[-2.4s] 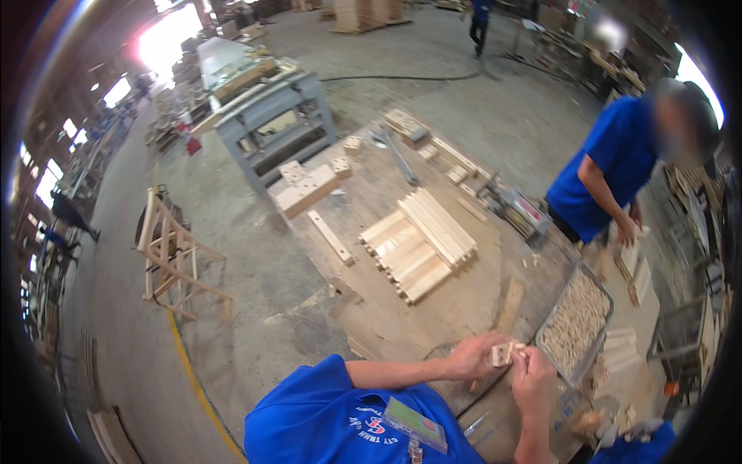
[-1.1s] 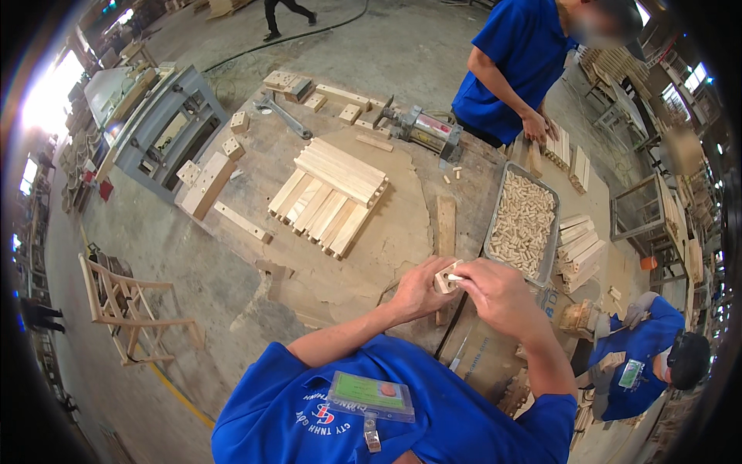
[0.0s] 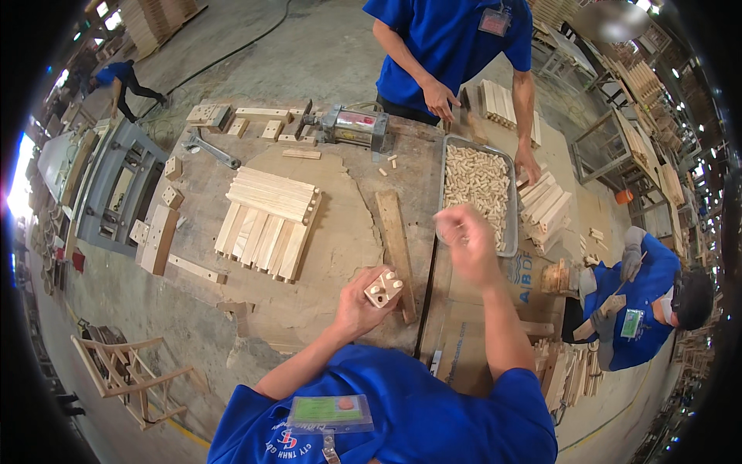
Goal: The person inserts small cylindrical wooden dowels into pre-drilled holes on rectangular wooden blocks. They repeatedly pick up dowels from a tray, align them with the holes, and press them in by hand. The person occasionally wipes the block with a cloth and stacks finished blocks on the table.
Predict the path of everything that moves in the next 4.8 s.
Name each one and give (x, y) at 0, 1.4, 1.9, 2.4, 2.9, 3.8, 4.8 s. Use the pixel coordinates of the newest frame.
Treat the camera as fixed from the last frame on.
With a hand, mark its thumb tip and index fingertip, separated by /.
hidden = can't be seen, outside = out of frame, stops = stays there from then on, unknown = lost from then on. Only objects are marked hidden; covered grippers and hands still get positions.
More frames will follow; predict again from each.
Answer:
pair of drilled wooden blocks: (384, 290) (393, 287) (394, 283) (380, 288) (393, 283) (403, 283) (394, 284)
flat wooden beating stick: (395, 252) (395, 252) (395, 252) (395, 252) (424, 263) (611, 394) (469, 306)
left hand: (397, 295)/(392, 272) (408, 295)/(397, 266) (408, 294)/(396, 265) (396, 294)/(389, 267) (405, 292)/(401, 264) (411, 295)/(410, 268) (404, 296)/(403, 268)
right hand: (440, 232)/(437, 224) (399, 301)/(396, 293) (396, 300)/(397, 293) (417, 276)/(430, 258) (418, 294)/(429, 281) (463, 421)/(480, 405) (448, 371)/(458, 359)

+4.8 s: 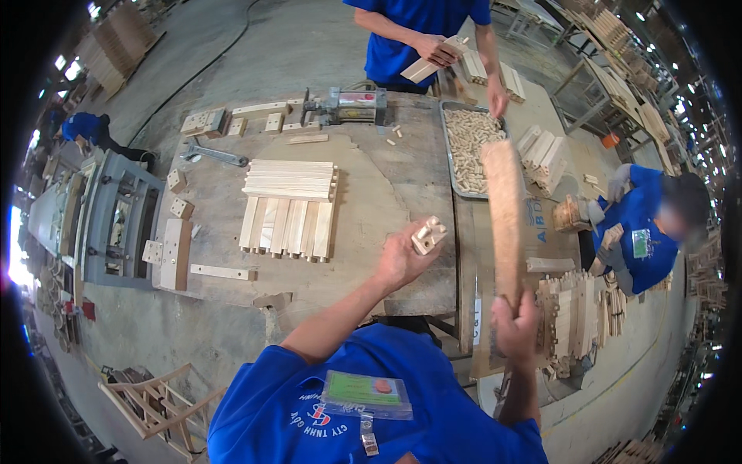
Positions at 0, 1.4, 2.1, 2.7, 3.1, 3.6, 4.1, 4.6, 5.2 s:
pair of drilled wooden blocks: (428, 237) (437, 238) (443, 248) (441, 244) (438, 249) (441, 249) (444, 237) (449, 236) (438, 233)
flat wooden beating stick: (506, 232) (427, 205) stops
small wooden dowel: hidden hidden hidden hidden hidden (405, 147) (454, 233) (456, 237) hidden
left hand: (440, 245)/(433, 221) (447, 247)/(439, 221) (455, 250)/(448, 232) (449, 251)/(443, 221) (444, 255)/(440, 227) (448, 255)/(441, 227) (453, 248)/(440, 217) (457, 246)/(447, 215) (447, 240)/(434, 216)
right hand: (502, 299)/(506, 288) (457, 218)/(454, 202) (457, 237)/(455, 236) (459, 182)/(458, 180) (399, 153)/(402, 149) (406, 147)/(404, 146) (461, 233)/(458, 223) (464, 239)/(464, 233) (462, 221)/(467, 204)

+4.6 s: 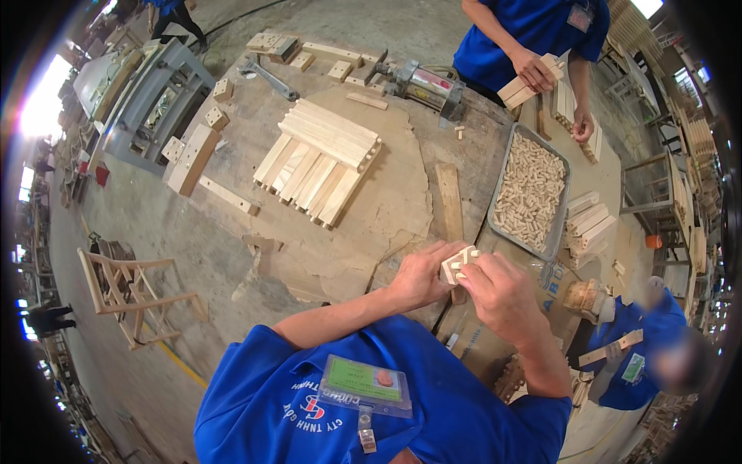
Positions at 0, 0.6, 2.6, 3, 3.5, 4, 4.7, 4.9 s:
pair of drilled wooden blocks: (458, 266) (448, 257) (466, 243) (467, 241) (466, 239) (442, 225) (469, 225) (468, 225)
flat wooden beating stick: (451, 220) (451, 220) (657, 367) (650, 235) (554, 239) (523, 239) (643, 296) (525, 238)
left hand: (461, 280)/(466, 244) (453, 269)/(453, 237) (467, 254)/(471, 222) (470, 252)/(473, 223) (467, 252)/(468, 223) (444, 206)/(450, 212) (455, 214)/(468, 216) (455, 212)/(467, 217)
right hand: (468, 281)/(471, 275) (479, 257)/(492, 242) (589, 360)/(589, 347) (563, 354)/(568, 338) (527, 328)/(532, 320) (504, 314)/(511, 314) (541, 328)/(549, 319) (528, 322)/(540, 316)

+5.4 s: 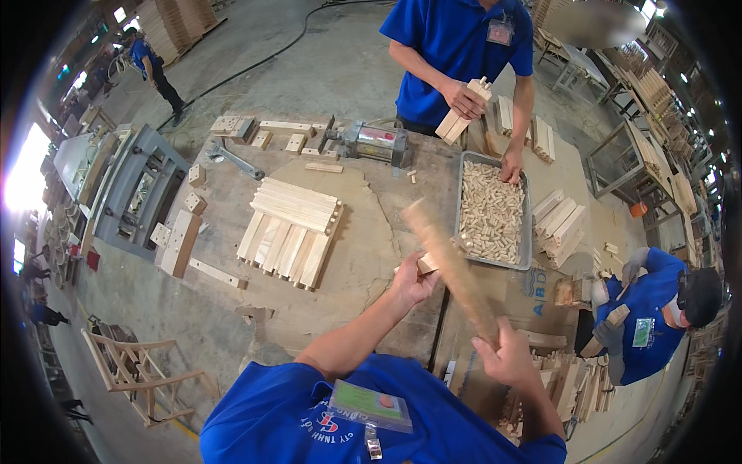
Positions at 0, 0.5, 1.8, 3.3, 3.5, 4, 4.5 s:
pair of drilled wooden blocks: (427, 263) (418, 279) (304, 254) (286, 229) stops
flat wooden beating stick: (453, 276) (506, 254) hidden (422, 271) stops
left hand: (421, 250)/(436, 252) (414, 262)/(421, 265) (313, 248)/(309, 241) (245, 207)/(239, 202) (266, 235)/(259, 228) (379, 297)/(377, 287) (371, 311)/(366, 304)
right hand: (483, 338)/(492, 320) (488, 316)/(493, 305) (339, 277)/(338, 249) (339, 273)/(356, 253) (414, 300)/(415, 294) (521, 249)/(536, 249) (534, 232)/(553, 228)

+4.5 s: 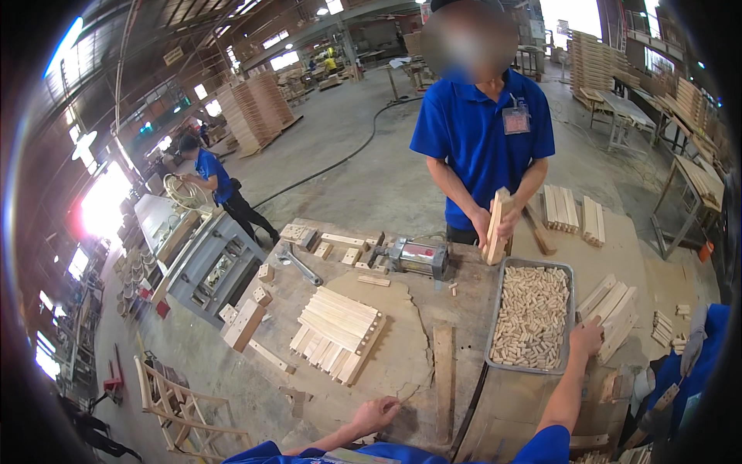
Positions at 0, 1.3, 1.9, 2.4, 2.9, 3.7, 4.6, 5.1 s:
pair of drilled wooden blocks: hidden hidden hidden hidden hidden (608, 302) (585, 309) (554, 343)
left hand: (399, 406)/(398, 400) (422, 397)/(426, 393) (417, 396)/(418, 397) (420, 393)/(421, 393) (406, 400)/(408, 395) (411, 401)/(410, 393) (419, 393)/(421, 386) (427, 387)/(430, 384)
right hand: (580, 325)/(601, 316) (590, 324)/(606, 318) (585, 325)/(595, 323) (592, 324)/(612, 328) (577, 327)/(590, 327) (592, 317)/(610, 316) (583, 315)/(591, 312) (558, 385)/(564, 374)

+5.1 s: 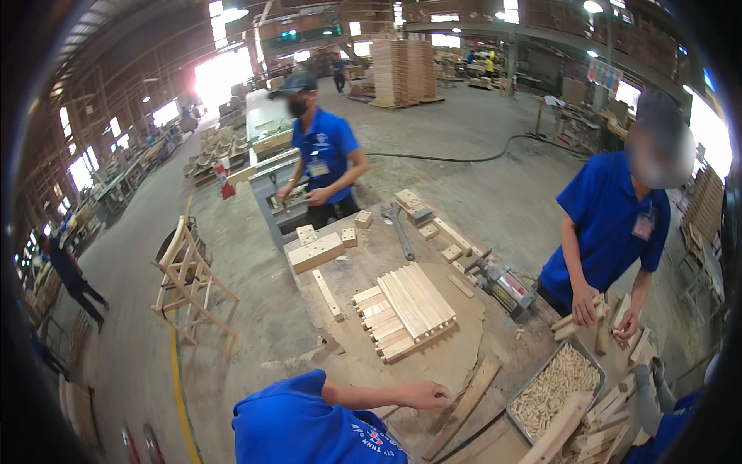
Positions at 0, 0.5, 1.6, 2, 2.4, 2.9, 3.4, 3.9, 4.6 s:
pair of drilled wooden blocks: (559, 428) (483, 400) (465, 387) (450, 378) (395, 308) (425, 381) (381, 315) (370, 304) (386, 316)
left hand: (450, 404)/(450, 402) (492, 386)/(495, 386) (484, 377)/(489, 378) (467, 375)/(468, 365) (411, 299)/(412, 296) (435, 397)/(440, 386) (382, 289)/(383, 286) (370, 276)/(369, 278) (396, 292)/(398, 288)
right hand: (540, 463)/(545, 459) (451, 443)/(475, 433) (453, 408)/(467, 393) (437, 409)/(454, 395) (454, 432)/(475, 422) (412, 407)/(427, 397) (519, 409)/(528, 407) (566, 405)/(576, 393) (568, 415)/(568, 415)

